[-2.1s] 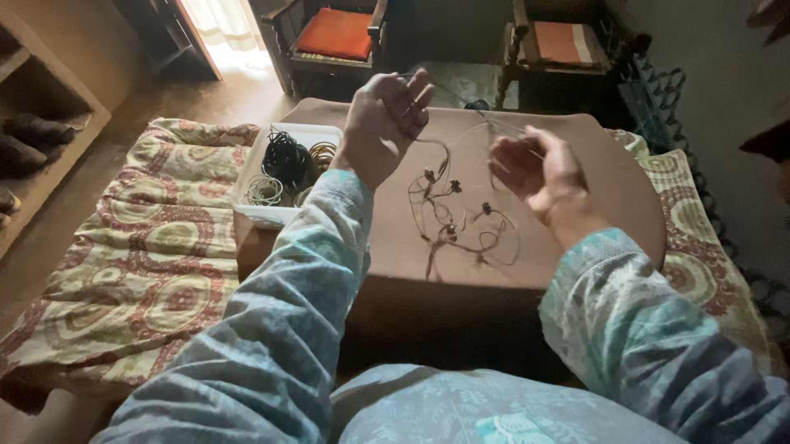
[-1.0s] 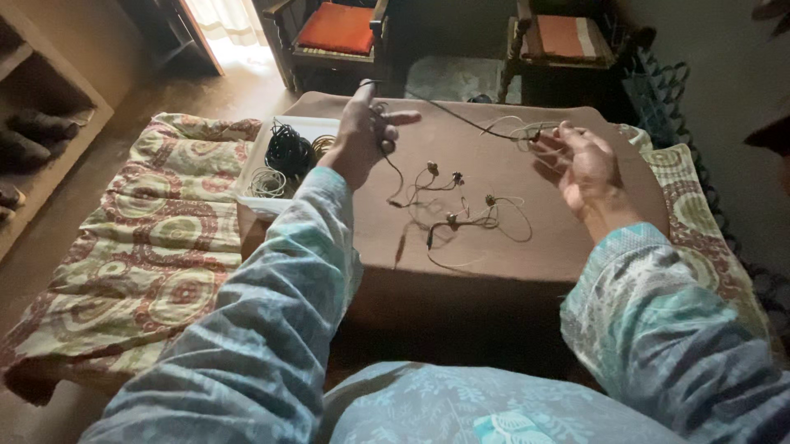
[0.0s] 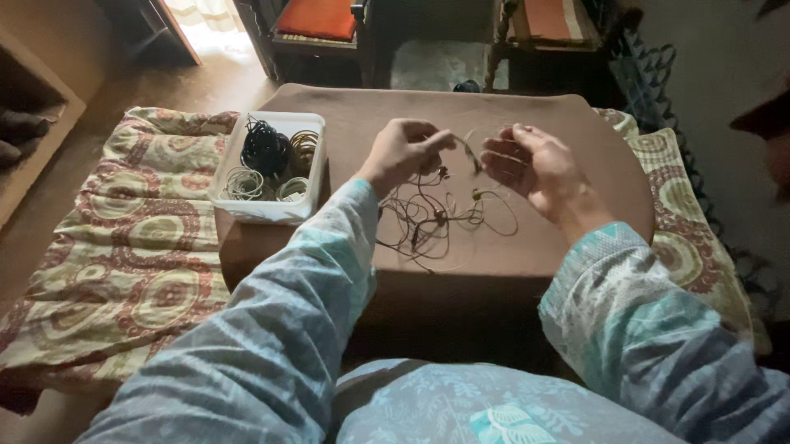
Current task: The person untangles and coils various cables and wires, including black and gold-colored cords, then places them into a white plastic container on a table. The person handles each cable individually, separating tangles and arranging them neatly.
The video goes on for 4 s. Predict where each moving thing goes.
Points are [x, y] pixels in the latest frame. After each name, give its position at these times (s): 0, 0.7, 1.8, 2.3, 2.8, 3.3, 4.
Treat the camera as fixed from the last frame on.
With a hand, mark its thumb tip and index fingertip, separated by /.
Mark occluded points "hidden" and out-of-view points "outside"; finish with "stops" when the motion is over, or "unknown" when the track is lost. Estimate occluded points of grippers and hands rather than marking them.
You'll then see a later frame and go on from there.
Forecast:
black wired earphones: [426, 203] [397, 193] [377, 232] [347, 231] [367, 218] [373, 221] [432, 251]
grey wired earphones: [484, 210] [485, 249] stops
left hand: [450, 137]/[451, 144] [362, 80]/[376, 83] [291, 178]/[308, 174] [293, 174]/[324, 162] [341, 207]/[364, 215] [334, 185]/[371, 178] [420, 227]/[434, 237]
right hand: [519, 129]/[502, 135] [501, 196]/[521, 157] [388, 287]/[384, 299] [358, 266]/[367, 283] [394, 184]/[395, 210] [402, 212]/[403, 233] [433, 271]/[430, 277]

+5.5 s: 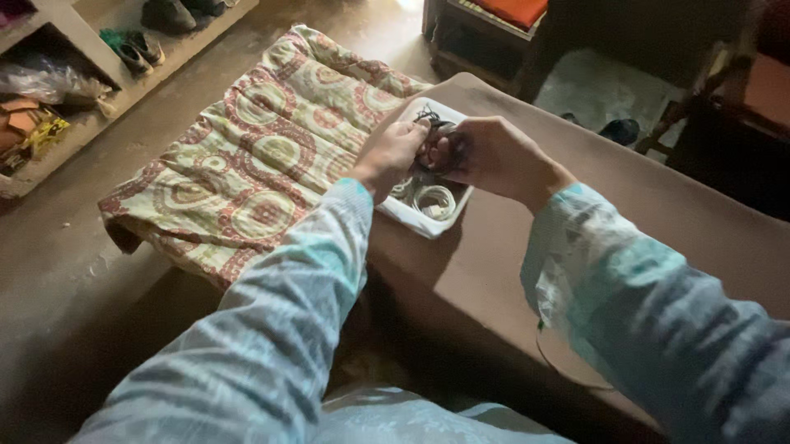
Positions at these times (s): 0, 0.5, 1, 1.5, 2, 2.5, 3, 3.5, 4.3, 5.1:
black wired earphones: [438, 146] [415, 131] hidden hidden hidden hidden hidden hidden hidden hidden
grey wired earphones: [555, 368] [555, 368] [555, 368] [645, 346] [644, 340] [652, 361] [764, 383] [651, 405] [602, 304] [473, 210]
left hand: [423, 124]/[432, 141] [407, 122]/[399, 116] [511, 154]/[501, 142] [552, 296]/[564, 283] [540, 310]/[553, 308] [515, 314]/[522, 312] [574, 290]/[550, 307] [417, 203]/[429, 195] [542, 219]/[559, 236] [461, 175]/[492, 184]
right hand: [453, 130]/[437, 138] [420, 122]/[433, 113] [585, 253]/[586, 254] [580, 324]/[604, 316] [625, 349]/[627, 342] [599, 368]/[590, 346] outside/[749, 337] [669, 395]/[652, 400] [610, 276]/[590, 295] [516, 167]/[504, 181]

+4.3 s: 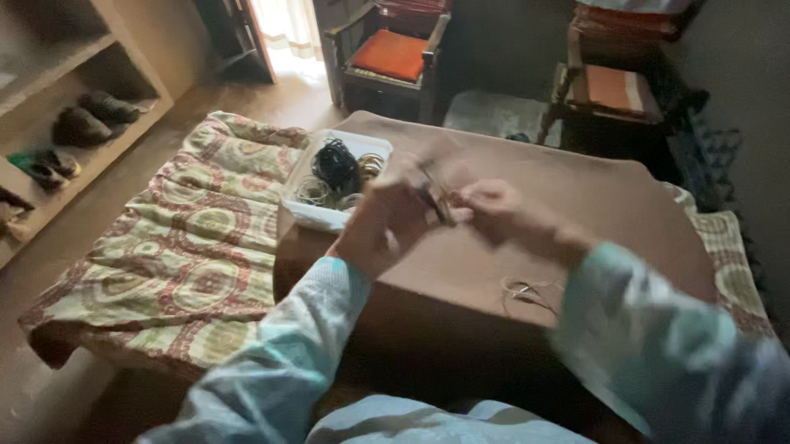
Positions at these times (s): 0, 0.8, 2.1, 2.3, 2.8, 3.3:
grey wired earphones: [442, 203] [354, 180] [323, 178] [336, 186] [343, 201] [339, 202]
left hand: [401, 171]/[415, 178] [341, 161]/[367, 163] [312, 175]/[326, 188] [325, 180]/[333, 196] [330, 196]/[316, 198] [319, 187]/[300, 183]
right hand: [456, 195]/[455, 218] [379, 145]/[379, 161] [332, 162]/[321, 172] [339, 167]/[335, 171] [345, 188]/[354, 184] [352, 186]/[368, 163]

